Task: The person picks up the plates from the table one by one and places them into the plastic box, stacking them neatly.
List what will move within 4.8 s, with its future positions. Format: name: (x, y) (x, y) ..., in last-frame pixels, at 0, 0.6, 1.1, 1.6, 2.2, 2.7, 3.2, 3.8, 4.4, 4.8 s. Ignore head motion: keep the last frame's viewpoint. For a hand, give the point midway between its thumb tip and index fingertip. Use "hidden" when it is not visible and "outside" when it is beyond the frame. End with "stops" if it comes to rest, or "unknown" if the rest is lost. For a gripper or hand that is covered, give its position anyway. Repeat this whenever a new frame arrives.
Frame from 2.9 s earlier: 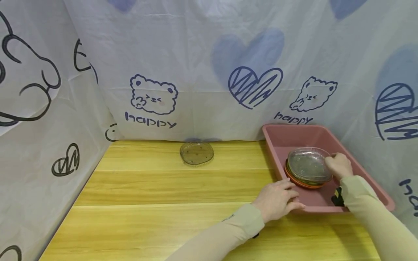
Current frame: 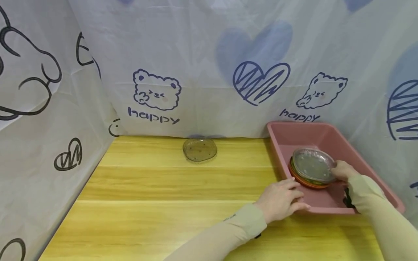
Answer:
smoky transparent plastic plate: (200, 149) (200, 149) (200, 149) (200, 149) (200, 149) (199, 150) (199, 150) (202, 154) (206, 170) (208, 172)
left hand: (300, 197) (299, 195) (267, 171) (222, 155) (198, 156) (198, 159) (199, 160) (198, 163) (196, 174) (197, 167)

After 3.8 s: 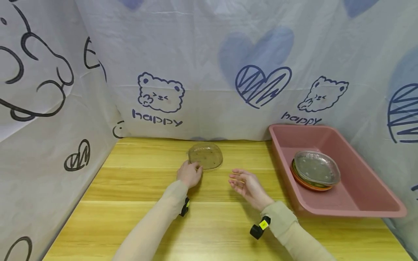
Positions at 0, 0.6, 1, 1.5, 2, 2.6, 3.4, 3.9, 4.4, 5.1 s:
smoky transparent plastic plate: (205, 156) (209, 171) (210, 174) (211, 174) (210, 174) (210, 175) (214, 177) (222, 177) (231, 174) (239, 175)
left hand: (201, 164) (198, 175) (200, 169) (198, 158) (198, 163) (197, 167) (199, 167) (206, 165) (214, 161) (221, 163)
right hand: (231, 171) (230, 173) (230, 172) (231, 169) (229, 170) (229, 171) (236, 171) (243, 172) (248, 167) (247, 168)

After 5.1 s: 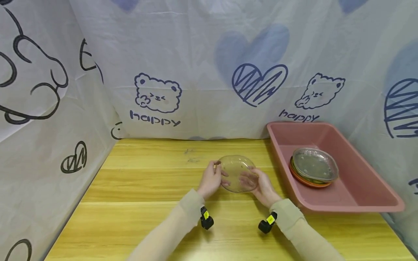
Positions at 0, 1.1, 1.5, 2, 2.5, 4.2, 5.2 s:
smoky transparent plastic plate: (238, 173) (243, 176) (250, 172) (269, 159) (292, 152) (318, 156) (316, 161)
left hand: (219, 161) (221, 164) (222, 160) (235, 158) (257, 161) (297, 193) (297, 193)
right hand: (245, 167) (249, 171) (258, 165) (277, 156) (298, 150) (323, 150) unknown

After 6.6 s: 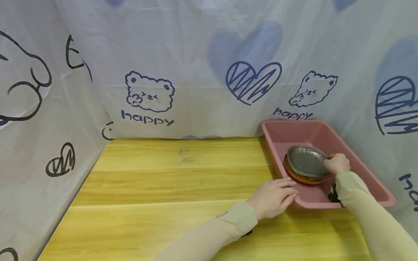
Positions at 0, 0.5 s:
left hand: (291, 191) (284, 185)
right hand: (320, 158) (314, 146)

